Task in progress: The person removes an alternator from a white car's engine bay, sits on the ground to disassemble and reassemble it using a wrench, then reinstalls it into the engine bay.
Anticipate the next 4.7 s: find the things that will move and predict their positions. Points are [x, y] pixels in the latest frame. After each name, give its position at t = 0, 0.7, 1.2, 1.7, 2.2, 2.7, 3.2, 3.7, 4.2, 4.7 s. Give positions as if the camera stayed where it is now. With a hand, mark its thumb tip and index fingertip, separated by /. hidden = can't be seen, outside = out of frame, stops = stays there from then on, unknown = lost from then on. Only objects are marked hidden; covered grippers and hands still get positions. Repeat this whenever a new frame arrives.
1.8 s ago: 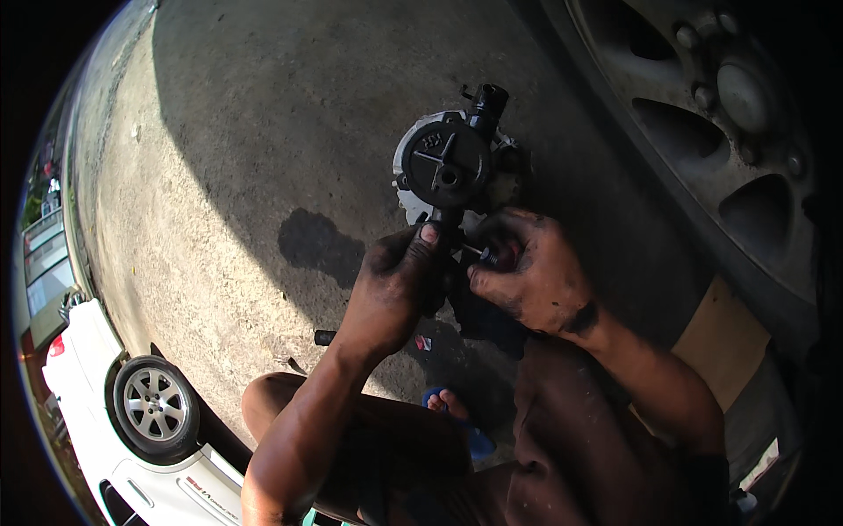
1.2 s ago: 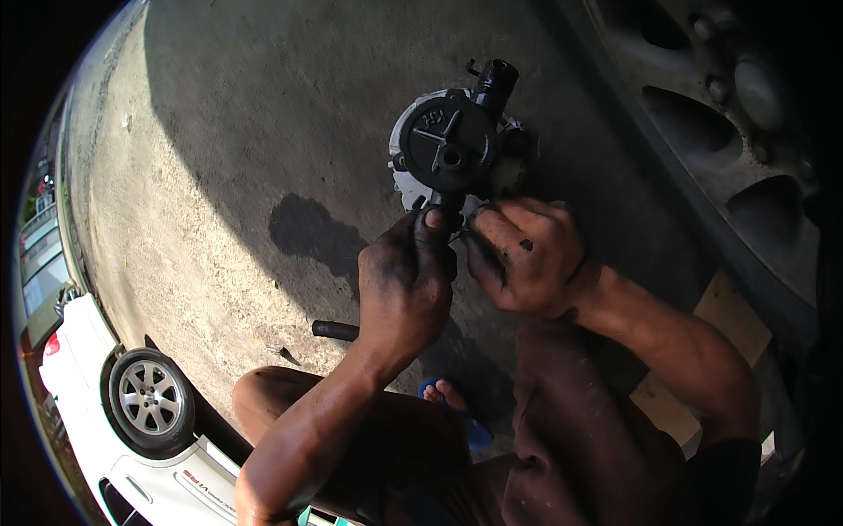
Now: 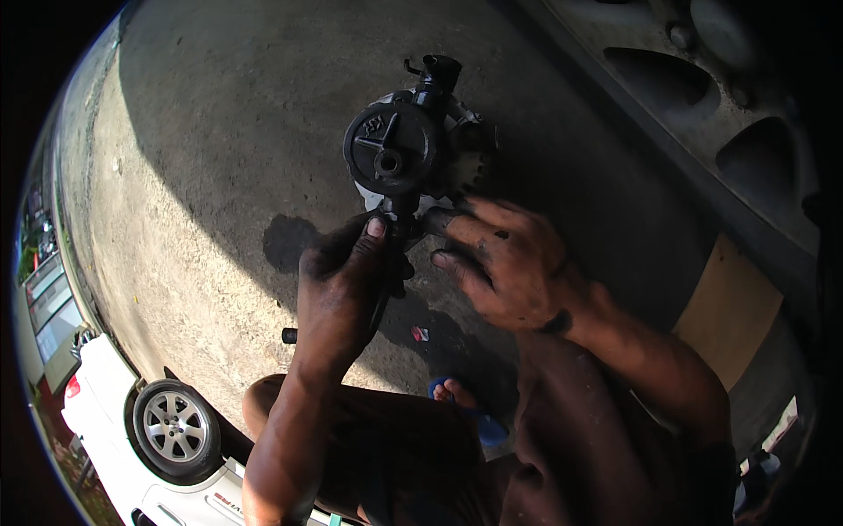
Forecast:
silver alternator with black vacuum pump and hose: [411, 150] [410, 152] [422, 153] [428, 153] [432, 152] [421, 155] [415, 153] stops
stubby screwdriver with dark red handle: hidden [425, 235] hidden hidden hidden hidden hidden [440, 246] [437, 240] [433, 234]
left hand: [378, 219]/[404, 223] [386, 222]/[396, 237] [428, 249]/[420, 226] [434, 254]/[420, 216] [434, 257]/[421, 227] [424, 251]/[407, 231] [412, 249]/[396, 230] [405, 245]/[392, 237] [398, 243]/[388, 238] [408, 247]/[393, 241]
right hand: [448, 259]/[445, 228] [441, 257]/[439, 224] [460, 249]/[463, 224] [457, 241]/[462, 219] [462, 238]/[469, 225] [437, 246]/[440, 235] [423, 235]/[428, 238] [427, 266]/[432, 218] [425, 259]/[431, 228] [426, 250]/[436, 227]

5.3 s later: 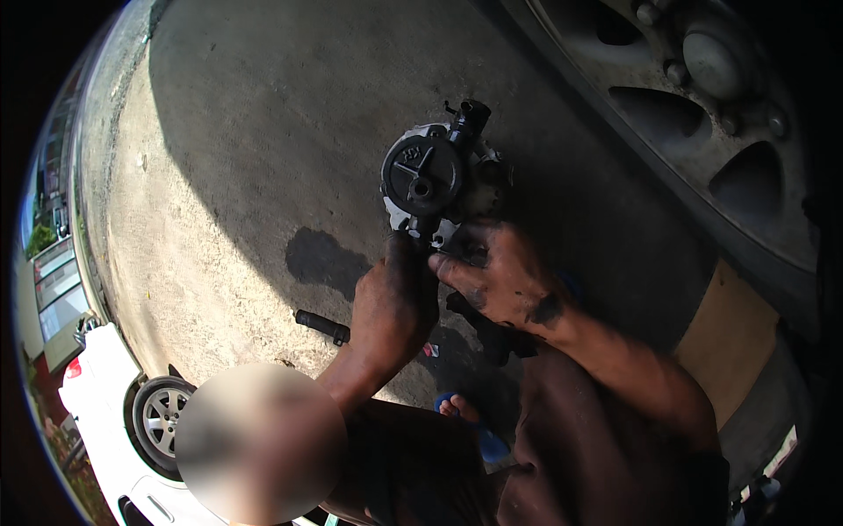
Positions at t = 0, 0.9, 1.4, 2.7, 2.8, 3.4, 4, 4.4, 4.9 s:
silver alternator with black vacuum pump and hose: [437, 179] [436, 177] [439, 175] [457, 183] [458, 183] [456, 180] [432, 210] outside hidden
left hand: [423, 267]/[411, 254] [420, 262]/[408, 256] [428, 264]/[416, 253] [473, 201]/[412, 150] [472, 201]/[412, 155] [479, 193]/[430, 150] [471, 258]/[436, 216] outside unknown
right hand: [441, 263]/[444, 243] [444, 264]/[455, 244] [443, 259]/[457, 247] [564, 237]/[571, 200] [554, 244]/[559, 207] [546, 244]/[554, 201] [709, 437]/[664, 412] outside unknown

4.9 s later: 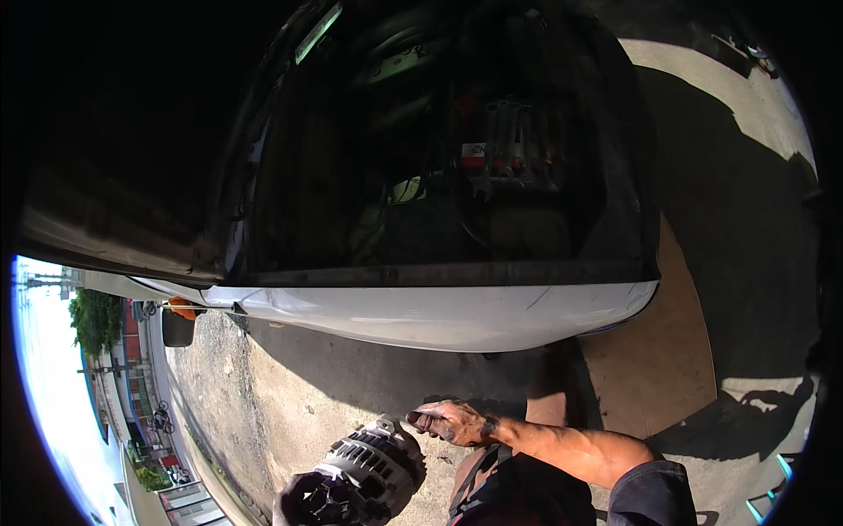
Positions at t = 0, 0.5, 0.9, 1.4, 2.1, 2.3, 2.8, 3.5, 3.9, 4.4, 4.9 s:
silver alternator with black vacuum pump and hose: [362, 476] [339, 184] [391, 103] [396, 114] [423, 136] [427, 134] [447, 160] [483, 158] [487, 151] [512, 148] [512, 149]
left hand: [343, 511]/[329, 475] [279, 211]/[277, 143] [392, 90]/[383, 68] [397, 119]/[391, 115] [419, 151]/[412, 138] [424, 148]/[423, 136] [425, 151]/[427, 140] [445, 149]/[452, 145] [449, 133]/[460, 128] [467, 127]/[476, 139] [472, 131]/[471, 152]
right hand: [408, 419]/[412, 423] [438, 159]/[422, 143] [505, 96]/[498, 92] [497, 138]/[502, 142] [484, 164]/[482, 174] [474, 167]/[472, 180] [480, 156]/[474, 167] [511, 148]/[516, 165] [522, 136]/[531, 161] [544, 135]/[547, 144] [539, 134]/[543, 145]

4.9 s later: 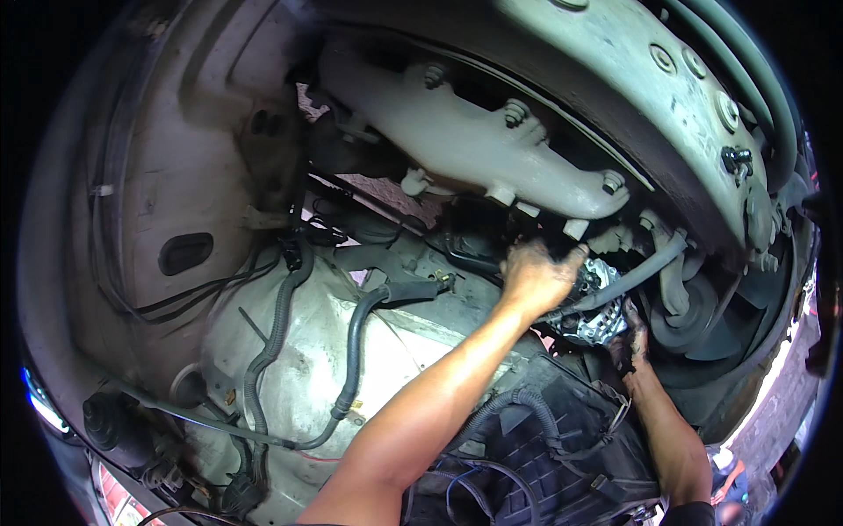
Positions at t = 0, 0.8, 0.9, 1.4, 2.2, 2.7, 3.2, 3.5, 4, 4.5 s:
silver alternator with black vacuum pump and hose: [590, 302] [581, 298] [581, 298] [588, 311] [607, 319] [597, 316] [589, 308] stops
left hand: [579, 250]/[540, 254] [515, 265]/[506, 243] [534, 251]/[529, 253] [559, 255]/[546, 284] [573, 255]/[585, 252] [569, 255]/[563, 262] [576, 306]/[574, 294] [584, 305]/[579, 291] [591, 318]/[568, 304] [588, 311]/[572, 297]
right hand: [628, 300]/[615, 293] [629, 303]/[617, 295] [627, 304]/[615, 295] [630, 320]/[619, 312] [655, 334]/[651, 326] [635, 325]/[624, 317] [627, 301]/[612, 293] [626, 304]/[614, 301] [588, 337]/[619, 309] [578, 343]/[607, 305]

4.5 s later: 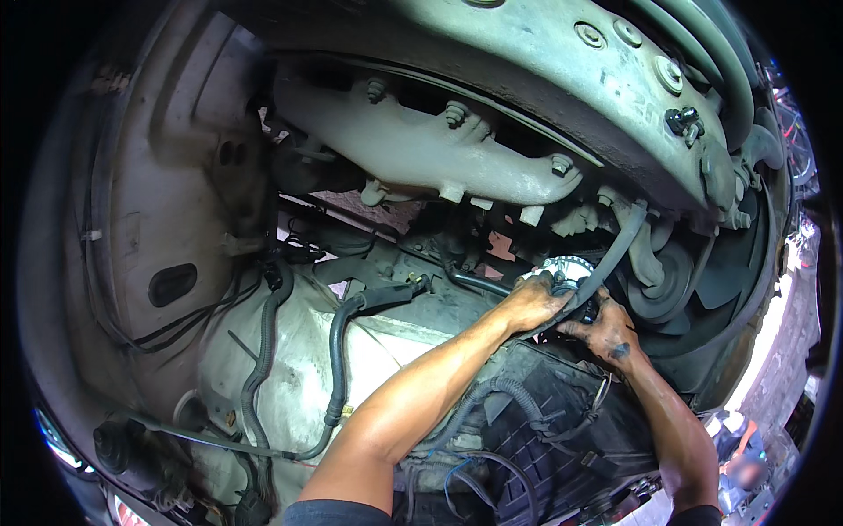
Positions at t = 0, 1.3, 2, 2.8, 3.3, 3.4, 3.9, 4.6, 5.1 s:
left hand: [567, 295]/[551, 284] [491, 254]/[489, 253] [494, 278]/[485, 279] [513, 273]/[509, 276] [498, 268]/[492, 268] [513, 284]/[503, 286] [546, 291]/[509, 232] [551, 288]/[554, 243] [555, 279]/[558, 241]
right hand: [560, 328]/[585, 287] [577, 313]/[586, 292] [586, 301]/[591, 289] [581, 292]/[594, 283] [551, 279]/[563, 284] [545, 278]/[558, 278] [537, 283]/[558, 267] [547, 277]/[550, 269] [551, 268]/[561, 266]

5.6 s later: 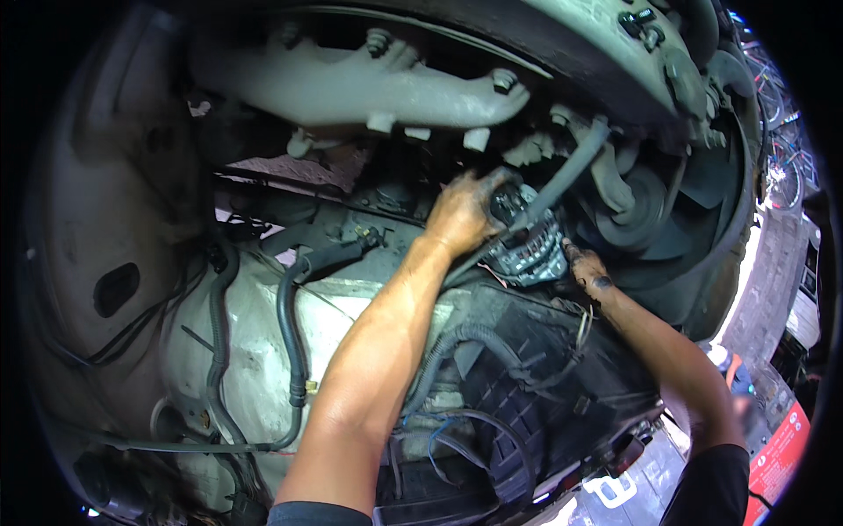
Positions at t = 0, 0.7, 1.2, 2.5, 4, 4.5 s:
silver alternator with black vacuum pump and hose: [527, 237] [521, 235] [513, 238] [495, 221] [478, 223] [472, 228]
left hand: [507, 223]/[509, 175] [509, 235]/[470, 173] [480, 196]/[465, 184] [448, 199]/[452, 194] [431, 188]/[411, 194] [430, 189]/[387, 190]
right hand: [565, 240]/[573, 256] [557, 215]/[535, 219] [554, 223]/[541, 236] [547, 228]/[556, 223] [544, 193]/[511, 200] [529, 201]/[505, 206]

